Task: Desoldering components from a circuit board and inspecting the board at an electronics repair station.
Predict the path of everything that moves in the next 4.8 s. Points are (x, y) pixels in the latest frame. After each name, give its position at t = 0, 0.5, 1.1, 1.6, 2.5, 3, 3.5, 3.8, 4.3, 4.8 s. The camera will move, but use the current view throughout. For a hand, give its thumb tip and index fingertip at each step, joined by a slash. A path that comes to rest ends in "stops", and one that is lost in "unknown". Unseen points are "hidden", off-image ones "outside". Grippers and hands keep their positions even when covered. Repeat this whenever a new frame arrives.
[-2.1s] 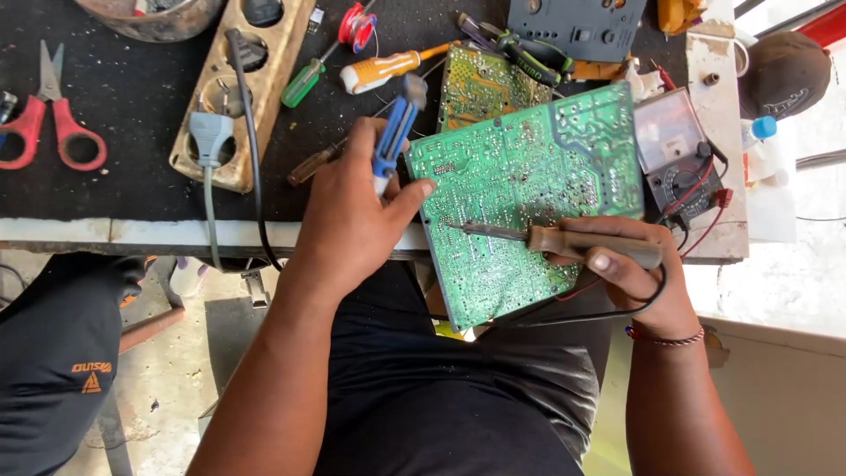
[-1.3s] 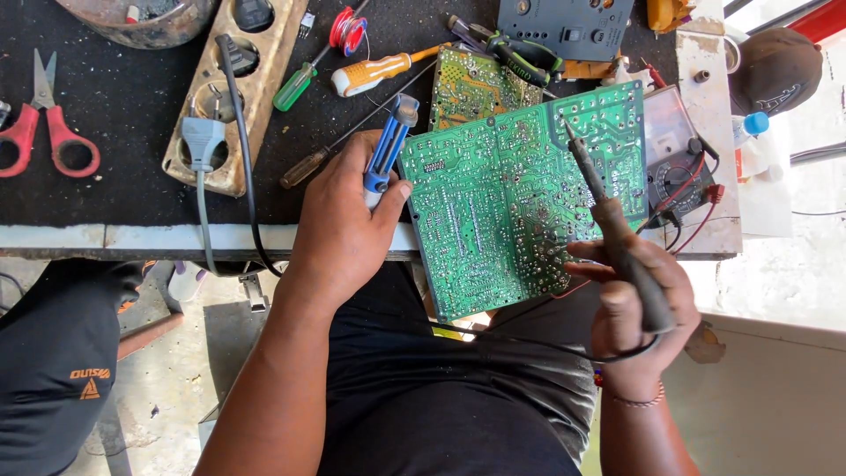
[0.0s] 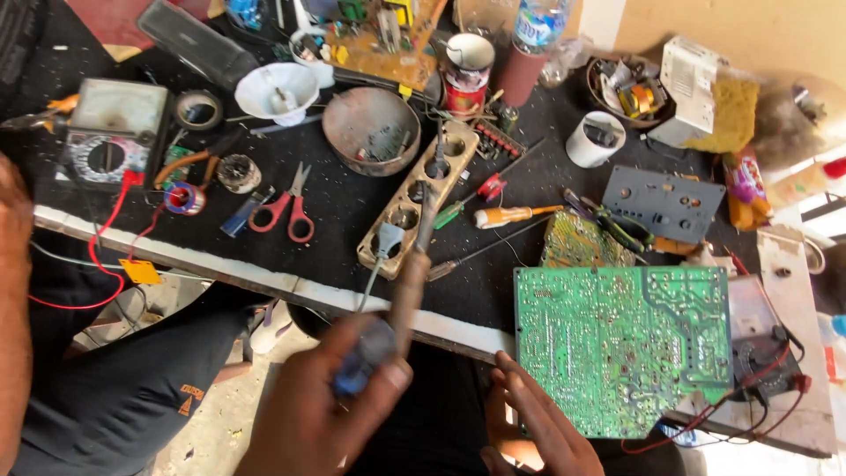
large green and orange circuit board: (619, 346) (619, 346) (619, 346) (619, 346) (618, 337) (679, 329) (526, 369) (502, 346) (509, 344) (543, 334)
wooden-handled soldering iron: (415, 264) hidden hidden (342, 142) stops
blue and silver desoldering pump: (362, 360) (343, 138) (347, 171) (556, 448) (698, 439) outside outside outside (663, 428) (684, 433)
left hand: (401, 370)/(393, 347) (347, 160)/(324, 189) (372, 200)/(345, 161) outside/(572, 424) (519, 351)/(506, 305) (526, 346)/(523, 300) (504, 342)/(551, 336) (499, 340)/(550, 341) (491, 326)/(544, 334) (485, 332)/(549, 350)
right hand: (480, 454)/(504, 378) (480, 459)/(494, 387) (520, 449)/(537, 375) outside (627, 428)/(644, 424) (667, 463)/(687, 433) outside outside/(635, 472) (608, 449)/(590, 419) (603, 442)/(595, 416)

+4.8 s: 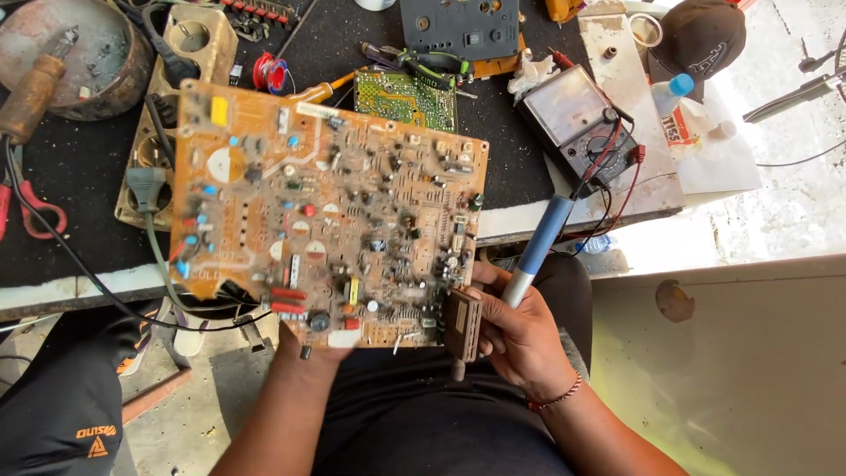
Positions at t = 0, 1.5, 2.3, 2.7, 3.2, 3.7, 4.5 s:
large green and orange circuit board: (330, 222) (240, 312) (244, 288) (330, 230) (345, 221) (338, 224) (318, 222)
blue and silver desoldering pump: (537, 251) (493, 160) stops
long thin screwdriver with brown handle: (342, 99) (246, 139) (456, 148) (574, 153) (504, 223) (528, 251) (498, 255)
left hand: (264, 249)/(338, 236) (288, 414)/(289, 407) (288, 387)/(265, 362) (367, 325)/(374, 309) (396, 308)/(394, 300) (373, 307)/(378, 297) (381, 302)/(376, 296)
right hand: (471, 294)/(462, 273) (329, 132)/(318, 122) (325, 25)/(321, 18) (578, 216)/(562, 242) (464, 312)/(480, 251) (537, 292)/(530, 250) (533, 310)/(510, 272)

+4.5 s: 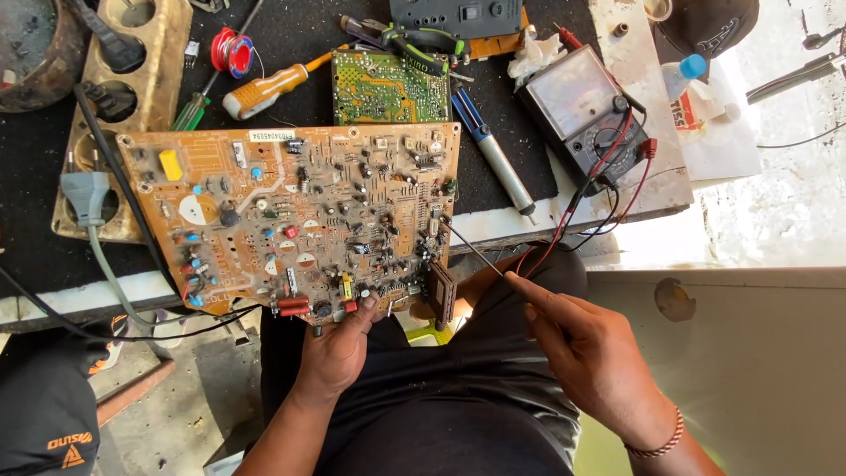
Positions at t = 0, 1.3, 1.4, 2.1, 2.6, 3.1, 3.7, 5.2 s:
long thin screwdriver with brown handle: (505, 275) (515, 265) (517, 263) (542, 273) (523, 285) (489, 282) (489, 284) (477, 281)
left hand: (369, 303)/(364, 296) (374, 300)/(363, 271) (374, 299)/(366, 273) (375, 299)/(366, 272) (378, 300)/(371, 277) (381, 304)/(389, 291) (382, 306)/(391, 295) (384, 314)/(392, 299)
right hand: (535, 320)/(512, 278) (552, 295)/(518, 262) (556, 293)/(519, 261) (555, 288)/(505, 254) (536, 303)/(501, 266) (516, 329)/(485, 277) (513, 331)/(486, 279) (507, 334)/(477, 278)

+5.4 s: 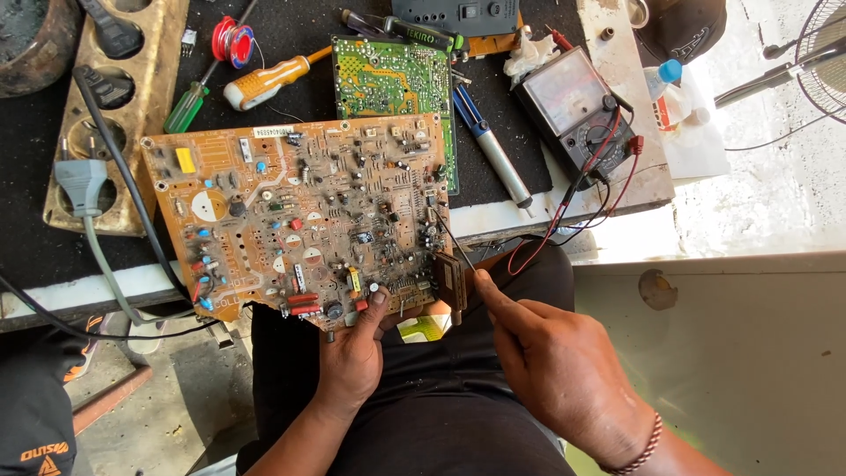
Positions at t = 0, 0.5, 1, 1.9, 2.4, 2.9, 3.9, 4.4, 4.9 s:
long thin screwdriver with brown handle: (476, 274) (501, 259) (494, 252) (484, 263) (470, 270) (478, 263) (483, 263) (488, 259) (474, 258)
left hand: (381, 297)/(398, 300) (381, 305)/(397, 314) (382, 306)/(381, 291) (378, 296)/(375, 280) (381, 299)/(378, 280) (381, 300)/(382, 285) (383, 295)/(358, 261) (389, 316)/(383, 290) (382, 299)/(362, 270)
right hand: (503, 327)/(476, 272) (528, 294)/(489, 259) (522, 286)/(486, 251) (513, 306)/(480, 264) (492, 320)/(471, 272) (506, 314)/(476, 263) (508, 308)/(482, 264) (512, 296)/(482, 259) (501, 303)/(472, 259)

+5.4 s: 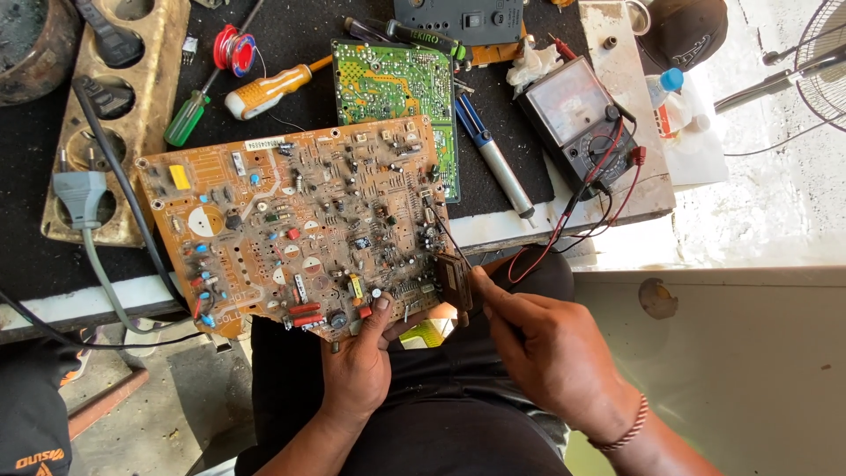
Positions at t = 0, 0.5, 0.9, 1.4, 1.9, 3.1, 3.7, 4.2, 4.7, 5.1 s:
large green and orange circuit board: (299, 225) (299, 226) (298, 227) (296, 228) (291, 227) (300, 226) (302, 223) (301, 227) (304, 231) (317, 231)
long thin screwdriver with brown handle: (473, 271) (463, 265) (458, 262) (458, 258) (467, 256) (488, 238) (505, 257) (437, 168) (444, 164) (486, 200)
left hand: (383, 305)/(349, 269) (385, 306)/(354, 269) (384, 306)/(345, 269) (384, 302)/(350, 266) (383, 303)/(345, 265) (384, 300)/(350, 267) (384, 300)/(334, 260) (386, 300)/(347, 264) (386, 301)/(357, 269) (383, 306)/(357, 269)
right hand: (493, 314)/(471, 270) (485, 315)/(468, 270) (481, 312)/(467, 268) (483, 308)/(467, 263) (491, 301)/(470, 255) (515, 270)/(484, 234) (439, 207)/(455, 200) (429, 198)/(441, 201) (437, 200)/(438, 201) (460, 219)/(461, 212)

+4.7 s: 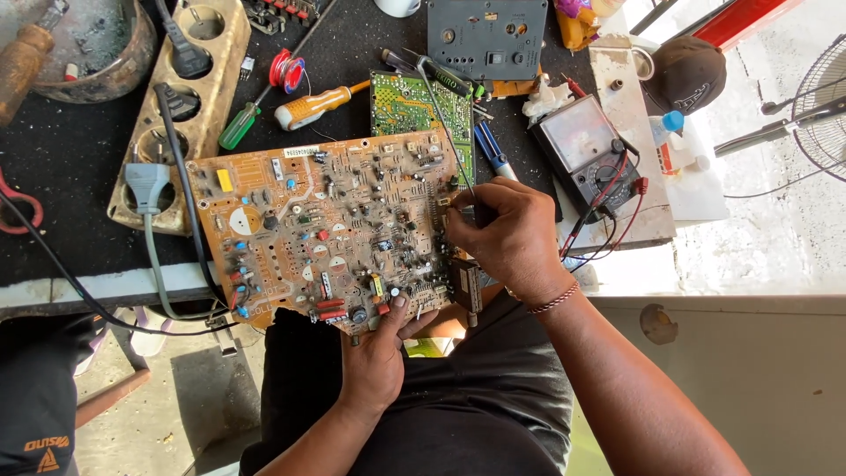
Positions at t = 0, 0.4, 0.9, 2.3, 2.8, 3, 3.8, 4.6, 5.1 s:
large green and orange circuit board: (330, 233) (341, 235) (389, 228) (450, 158) (403, 177) (393, 182) (359, 196) (359, 199) (377, 177)
long thin screwdriver with brown handle: (465, 178) (502, 213) (543, 270) (669, 322) (485, 318) (469, 320) (432, 326) (431, 328) (549, 257)
left hand: (401, 304)/(376, 273) (397, 310)/(375, 273) (398, 326)/(401, 322) (566, 336)/(542, 298) (442, 306)/(436, 271) (424, 308)/(417, 274) (376, 326)/(372, 308) (359, 311)/(365, 281) (285, 306)/(291, 283)
right hand: (457, 211)/(458, 212) (477, 229)/(477, 224) (508, 287)/(504, 273) (551, 338)/(556, 314) (471, 312)/(469, 290) (462, 317)/(458, 295) (420, 328)/(417, 312) (414, 332)/(419, 314) (473, 277)/(476, 280)

